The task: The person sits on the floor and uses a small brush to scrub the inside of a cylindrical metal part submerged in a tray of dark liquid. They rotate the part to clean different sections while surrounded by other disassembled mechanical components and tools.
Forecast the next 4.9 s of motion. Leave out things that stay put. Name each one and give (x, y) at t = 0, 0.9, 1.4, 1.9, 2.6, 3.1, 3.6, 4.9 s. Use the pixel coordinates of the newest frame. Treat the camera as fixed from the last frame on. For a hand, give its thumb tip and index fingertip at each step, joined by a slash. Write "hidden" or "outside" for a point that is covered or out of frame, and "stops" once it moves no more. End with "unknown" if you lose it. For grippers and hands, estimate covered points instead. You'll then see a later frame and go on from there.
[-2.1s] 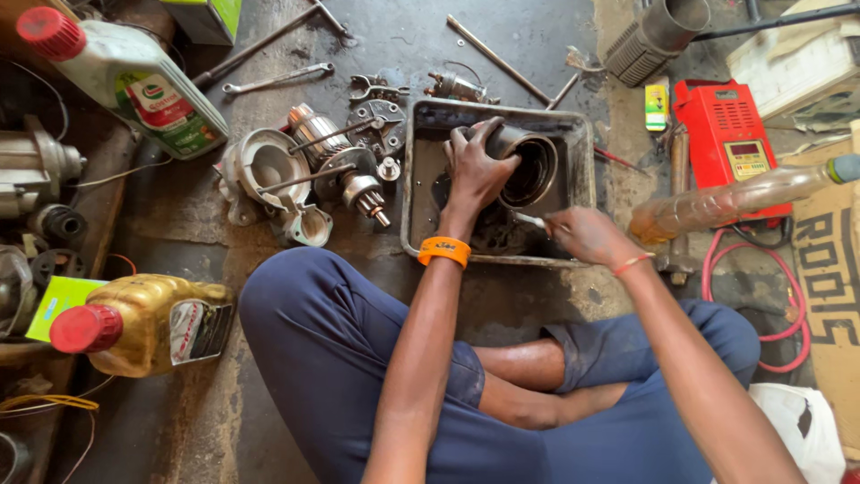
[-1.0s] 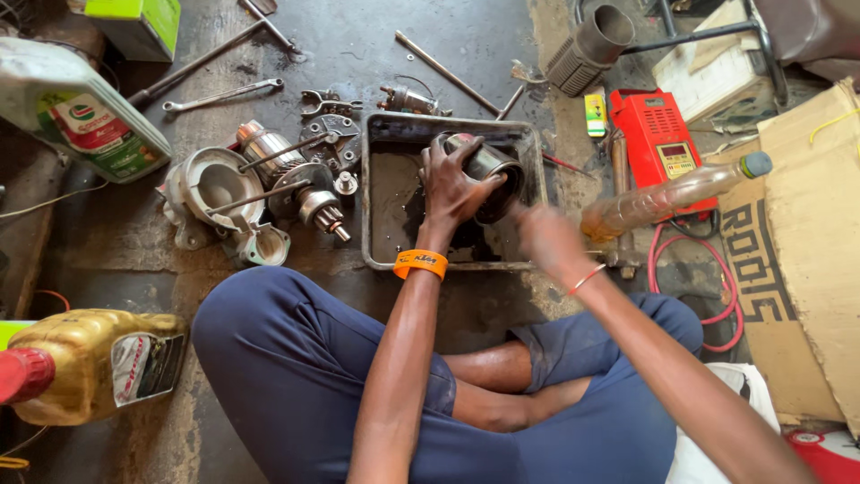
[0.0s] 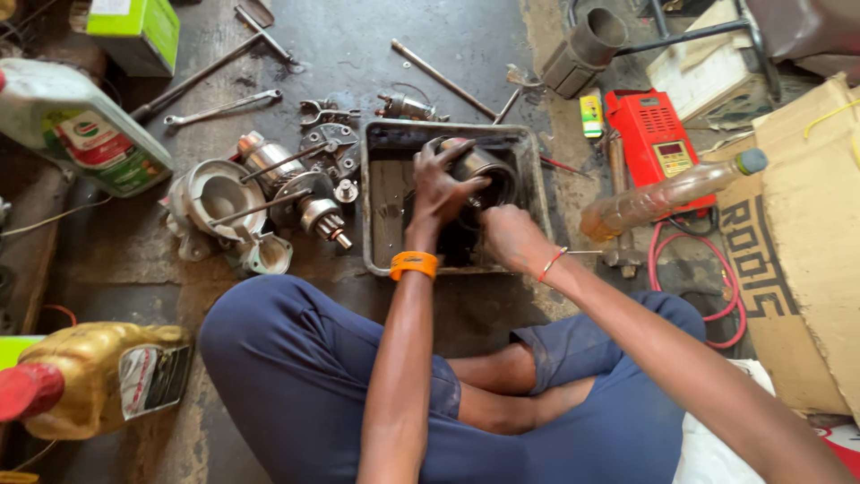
small cleaning brush: (484, 212) (486, 222) (487, 227) (498, 236) (515, 230) (504, 238) (545, 264) (509, 255)
right hand: (501, 227)/(499, 223) (496, 207)/(493, 206) (502, 240)/(489, 225) (511, 257)/(500, 237) (524, 250)/(512, 235) (518, 256)/(511, 254) (564, 290)/(549, 267) (529, 263)/(517, 255)

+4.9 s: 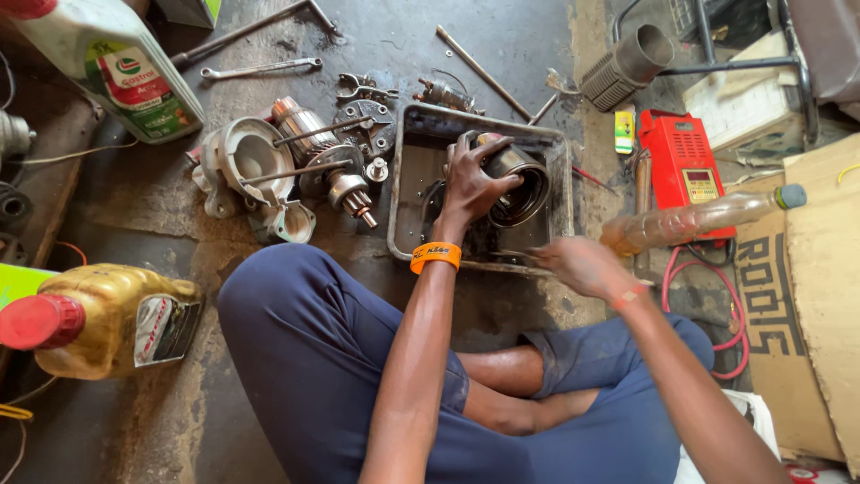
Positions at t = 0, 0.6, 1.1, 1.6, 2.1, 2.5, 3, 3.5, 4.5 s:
small cleaning brush: (532, 253) (537, 222) (545, 215) (544, 210) (542, 206) (541, 203) (545, 213) (538, 218) (527, 221)
left hand: (520, 182)/(510, 135) (525, 181)/(511, 136) (526, 183)/(512, 138) (530, 179)/(515, 135) (528, 182)/(514, 139) (528, 179)/(515, 134) (527, 178)/(513, 136) (521, 178)/(509, 132) (510, 189)/(480, 133)
right hand: (552, 263)/(540, 253) (547, 245)/(530, 231) (552, 225)/(540, 212) (539, 218)/(540, 218) (524, 216)/(525, 212) (548, 224)/(541, 217) (549, 229)/(541, 223) (544, 240)/(538, 238) (526, 229)/(517, 212)

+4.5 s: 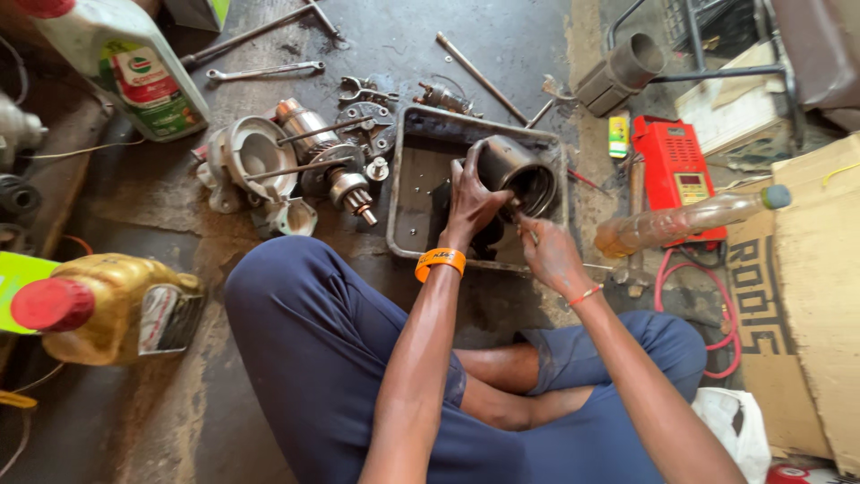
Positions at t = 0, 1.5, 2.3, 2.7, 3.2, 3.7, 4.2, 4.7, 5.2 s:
cylindrical metal motor housing: (515, 173) (503, 184) (504, 183) (503, 185) (505, 188) (506, 187) (503, 185) (509, 172) (513, 173)
small cleaning brush: (525, 225) (533, 228) (512, 235) (507, 237) (519, 223) (511, 218) (527, 206) (528, 216) (521, 201)
left hand: (509, 193)/(481, 138) (530, 190)/(514, 154) (532, 193)/(518, 156) (532, 192)/(518, 157) (532, 191)/(518, 156) (529, 187)/(515, 156) (519, 180)/(503, 144) (531, 171)/(489, 140) (500, 188)/(479, 137)
right hand: (524, 232)/(515, 215) (534, 238)/(531, 234) (517, 244)/(507, 243) (507, 235)/(496, 239) (527, 234)/(516, 225) (525, 230)/(521, 227) (534, 229)/(530, 225) (540, 235)/(525, 217) (531, 222)/(521, 202)

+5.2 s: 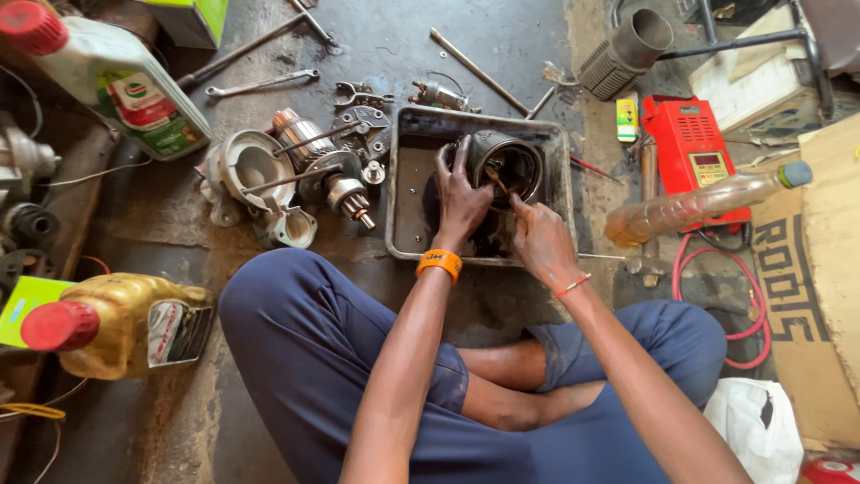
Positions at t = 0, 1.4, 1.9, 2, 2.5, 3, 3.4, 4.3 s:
small cleaning brush: (511, 195) (509, 241) (507, 223) (522, 223) (507, 216) (513, 222) (509, 232) (509, 201)
left hand: (489, 183)/(464, 133) (492, 163)/(494, 134) (502, 179)/(496, 141) (508, 181)/(499, 139) (511, 182)/(503, 141) (508, 179)/(499, 137) (507, 178)/(499, 136) (505, 164)/(472, 125)
right hand: (521, 216)/(511, 196) (523, 248)/(512, 234) (523, 230)/(511, 219) (518, 229)/(509, 222) (514, 220)/(506, 216) (523, 232)/(513, 220) (533, 245)/(525, 239) (516, 209)/(509, 201)

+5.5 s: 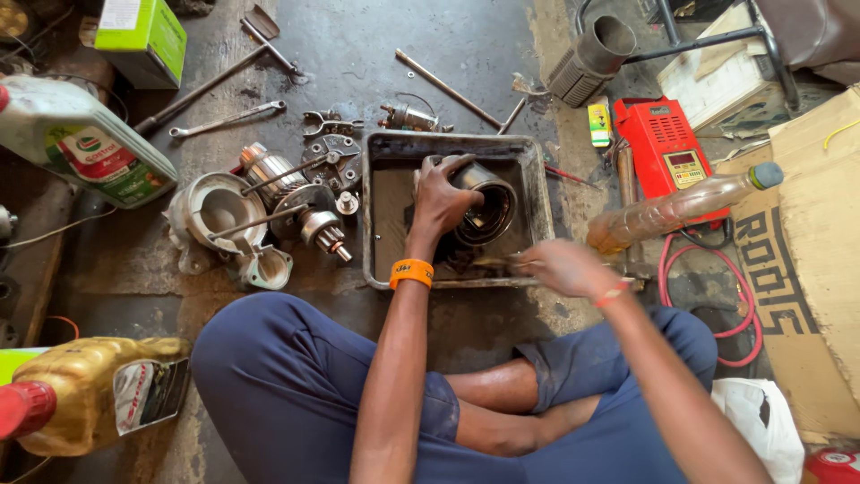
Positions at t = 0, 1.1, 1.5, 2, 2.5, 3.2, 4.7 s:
small cleaning brush: (515, 262) (492, 238) (498, 235) (490, 235) (482, 236) (474, 243) (481, 258)
right hand: (523, 271)/(513, 258) (501, 252)/(497, 249) (499, 247)/(495, 245) (493, 245)/(495, 244) (488, 247)/(487, 243) (486, 252)/(478, 245) (503, 281)/(494, 268)

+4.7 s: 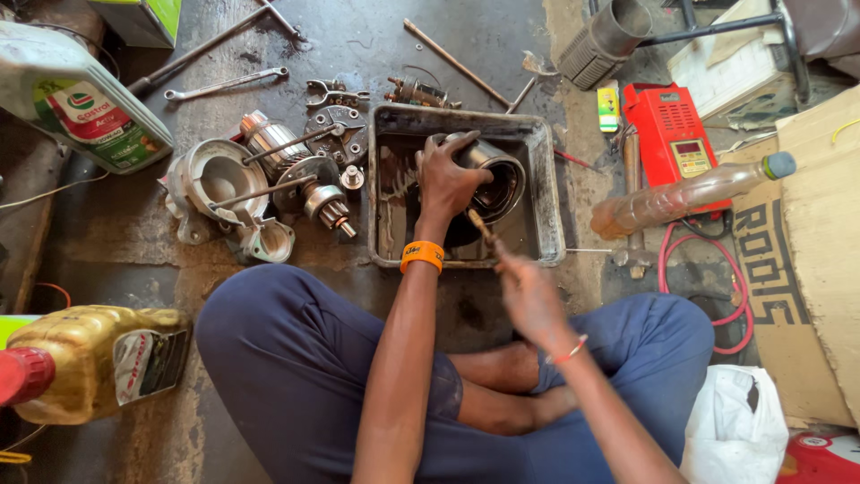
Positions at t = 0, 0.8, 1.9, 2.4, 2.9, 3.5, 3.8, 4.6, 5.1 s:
cylindrical metal motor housing: (486, 179) (482, 175) (485, 176) (489, 160) (491, 159) (468, 178) (486, 182) (488, 175) (483, 167)
small cleaning brush: (493, 242) (510, 205) (513, 201) (520, 189) (512, 201) (532, 245) (517, 244) (502, 240) (500, 220)
left hand: (489, 177)/(475, 130) (492, 179)/(480, 133) (498, 186)/(484, 139) (482, 159)/(448, 144) (484, 173)/(439, 134) (477, 175)/(470, 141) (512, 196)/(508, 156) (516, 191)/(509, 153) (509, 165)/(483, 129)
right hand: (513, 266)/(505, 253) (516, 225)/(506, 214) (525, 213)/(522, 214) (539, 206)/(522, 184) (529, 223)/(514, 200) (541, 254)/(528, 238) (528, 251)/(515, 238) (512, 249)/(504, 246) (514, 231)/(510, 229)

